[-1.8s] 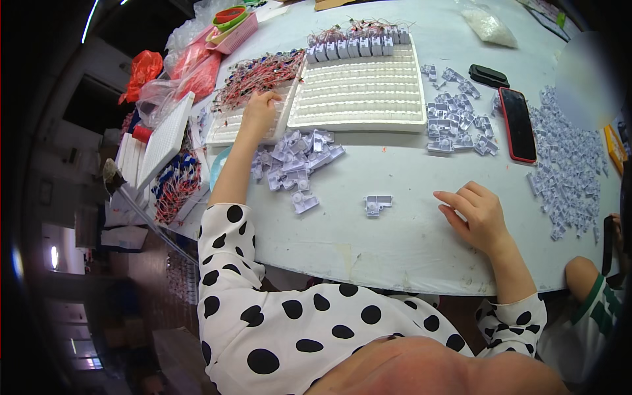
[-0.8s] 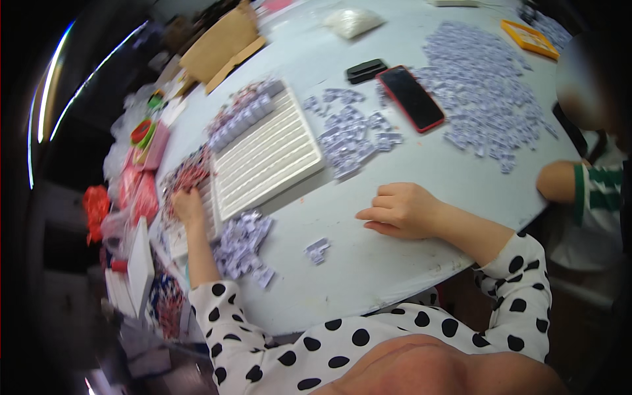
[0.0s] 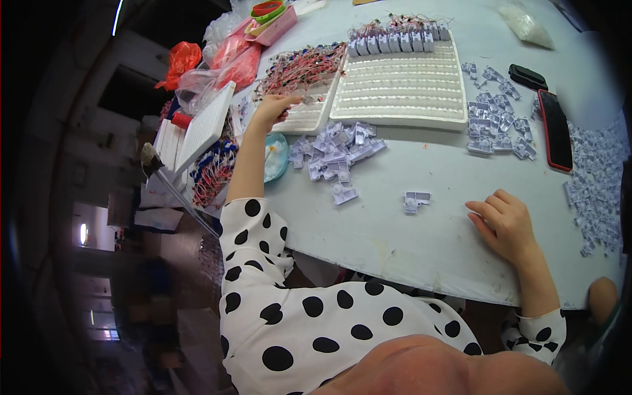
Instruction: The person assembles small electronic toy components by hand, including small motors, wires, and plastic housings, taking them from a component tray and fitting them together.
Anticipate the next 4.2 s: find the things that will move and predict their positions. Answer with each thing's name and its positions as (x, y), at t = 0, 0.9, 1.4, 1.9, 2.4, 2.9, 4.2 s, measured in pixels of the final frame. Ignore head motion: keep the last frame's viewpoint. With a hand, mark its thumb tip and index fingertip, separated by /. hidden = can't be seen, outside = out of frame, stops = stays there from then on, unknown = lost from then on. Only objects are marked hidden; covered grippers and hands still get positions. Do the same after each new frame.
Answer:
small motor with wires and speaker: hidden (245, 57) (231, 50) (472, 198) (458, 209) (458, 227) (456, 211)
left hand: (298, 100)/(294, 104) (254, 49)/(254, 44) (223, 45)/(222, 36) (471, 208)/(477, 185) (452, 215)/(459, 195) (452, 231)/(470, 220) (448, 224)/(450, 195)
right hand: (475, 215)/(474, 207) (476, 214)/(476, 207) (475, 213)/(474, 204) (572, 164)/(568, 140) (461, 216)/(466, 205) (466, 233)/(466, 217) (464, 222)/(458, 201)

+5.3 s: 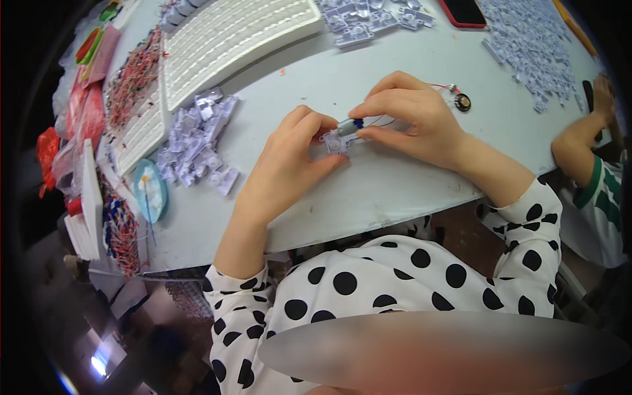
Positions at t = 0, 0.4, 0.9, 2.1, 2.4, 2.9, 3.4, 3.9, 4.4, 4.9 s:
lavender plastic housing cover: (226, 180) (226, 180) (226, 180) (226, 180) (229, 175) (268, 167) (284, 121) (303, 128) (317, 138) (319, 138)
left hand: (335, 159)/(329, 127) (348, 160)/(341, 129) (348, 162)/(342, 131) (88, 254)/(84, 233) (228, 187)/(212, 176) (266, 179)/(256, 172) (264, 121)/(255, 120) (305, 159)/(296, 140) (321, 166)/(311, 147) (323, 163)/(316, 146)
right hand: (370, 130)/(358, 110) (374, 140)/(363, 124) (372, 136)/(367, 122) (396, 87)/(396, 83) (393, 94)/(394, 89) (384, 103)/(388, 98) (381, 105)/(388, 99) (371, 119)/(372, 107) (371, 125)/(375, 116) (370, 123)/(374, 119)

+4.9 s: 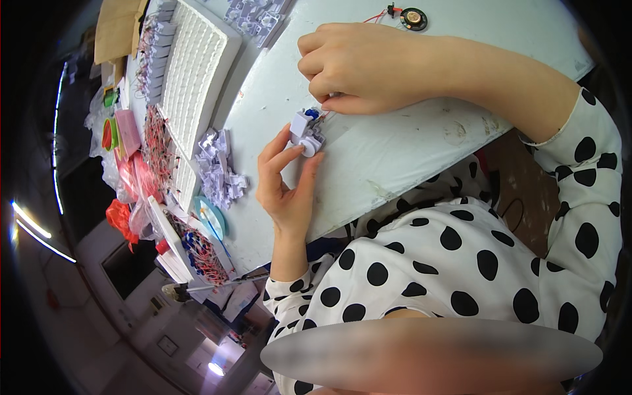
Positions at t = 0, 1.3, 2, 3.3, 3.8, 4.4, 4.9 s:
small motor with wires and speaker: (311, 117) (312, 117) (309, 124) (315, 127) (308, 111) (299, 108) (109, 100)
lavender plastic housing base: (312, 139) (312, 139) (312, 139) (314, 141) (301, 122) (293, 115) (111, 101)
lavender plastic housing cover: (304, 133) (307, 134) (296, 144) (316, 132) (305, 108) (298, 101) (115, 84)
left hand: (318, 155)/(298, 146) (319, 160)/(300, 138) (309, 166)/(285, 148) (321, 158)/(313, 141) (300, 135)/(290, 116) (299, 120)/(282, 107) (121, 120)/(112, 110)
right hand: (331, 102)/(335, 94) (337, 107)/(343, 104) (331, 116)/(333, 109) (345, 121)/(326, 120) (324, 109)/(302, 99) (320, 106)/(306, 91) (133, 105)/(128, 73)

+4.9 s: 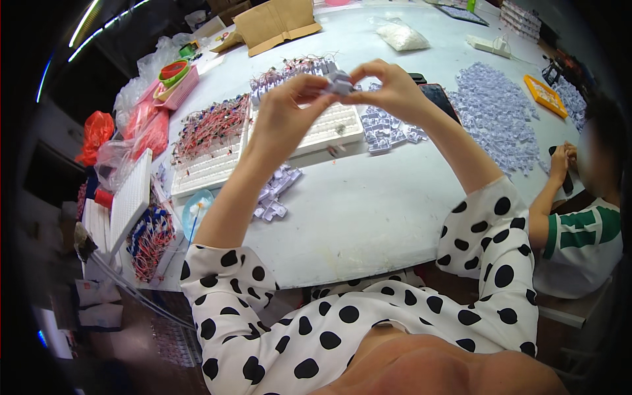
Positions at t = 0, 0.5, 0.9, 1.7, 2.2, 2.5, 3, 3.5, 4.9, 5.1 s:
small motor with wires and speaker: (346, 87) (314, 36) (318, 44) (241, 86) (276, 38) (299, 22) (321, 46) (324, 59) hidden hidden
lavender plastic housing base: (338, 86) (309, 31) (314, 40) (232, 85) (271, 28) (301, 12) (320, 34) (321, 46) hidden hidden
lavender plastic housing cover: (337, 80) (307, 28) (312, 38) (228, 82) (268, 24) (299, 9) (318, 32) (319, 44) hidden hidden
left hand: (330, 99)/(327, 87) (311, 38)/(307, 25) (316, 47)/(311, 34) (235, 93)/(223, 76) (271, 34)/(263, 20) (306, 14)/(297, 5) (325, 40)/(317, 28) (324, 50)/(317, 39) (359, 51)/(357, 47) (185, 176)/(188, 165)
right hand: (343, 105)/(346, 88) (338, 45)/(350, 26) (336, 316)/(278, 298) outside (308, 117)/(315, 97) (322, 80)/(320, 75) (330, 76)/(332, 75) (328, 78)/(331, 76) (317, 84)/(310, 72) (350, 63)/(350, 55)

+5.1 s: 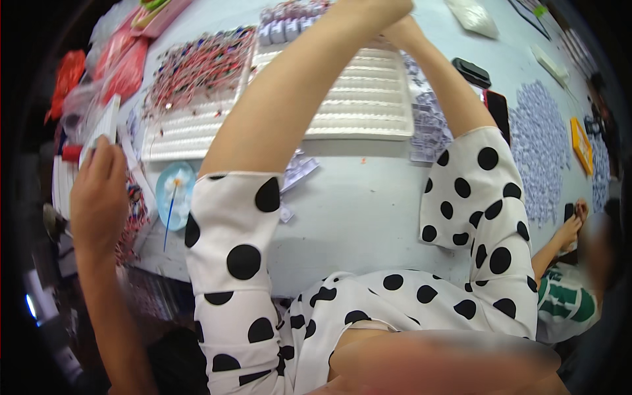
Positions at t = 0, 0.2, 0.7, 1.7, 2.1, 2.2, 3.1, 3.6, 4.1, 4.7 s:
small motor with wires and speaker: hidden hidden hidden (339, 29) (349, 25) (358, 26) hidden hidden hidden hidden
lavender plastic housing base: hidden hidden hidden (356, 30) (351, 25) (360, 26) (356, 26) (362, 27) (351, 18) (362, 27)
lavender plastic housing cover: hidden hidden hidden (354, 28) (350, 23) (358, 24) (354, 24) (360, 25) (350, 16) (360, 26)
left hand: (151, 177)/(152, 162) (162, 124)/(164, 112) (315, 11)/(311, 10) (368, 37)/(358, 20) (368, 35)/(355, 19) (377, 37)/(364, 21) (368, 33)/(355, 23) (369, 34)/(356, 25) (362, 33)/(346, 25) (355, 32)/(345, 24)
right hand: (383, 20)/(384, 10) (352, 15)/(345, 16) (356, 35)/(349, 23) (344, 3)/(334, 12) (335, 18)/(338, 24) (334, 22)/(337, 28) (328, 25)/(336, 22) (337, 20)/(341, 19) (340, 21)/(342, 20) (350, 27)/(352, 26)

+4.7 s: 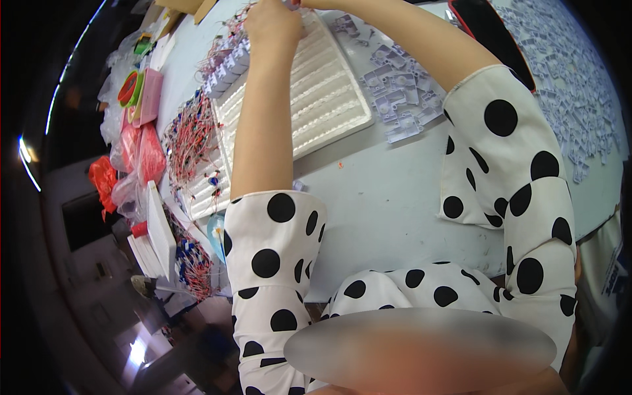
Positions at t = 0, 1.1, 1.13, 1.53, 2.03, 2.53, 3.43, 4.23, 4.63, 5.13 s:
lavender plastic housing base: (293, 4) (288, 17) stops
lavender plastic housing cover: (290, 4) (283, 21) stops
left hand: (288, 14)/(276, 12) (217, 98)/(217, 73) (216, 98)/(218, 72) (230, 73)/(232, 47) (260, 47)/(274, 18) (127, 191)/(120, 178) (278, 241)/(267, 228) (273, 235)/(256, 222) (198, 211)/(193, 200) (218, 174)/(218, 162)
right hand: (293, 6)/(296, 3) (446, 234)/(447, 227) (445, 232)/(446, 225) (443, 234)/(446, 223) (441, 238)/(444, 226) (448, 240)/(448, 228) (307, 18)/outside (301, 26)/(304, 0) (281, 5)/outside (394, 273)/(363, 253)

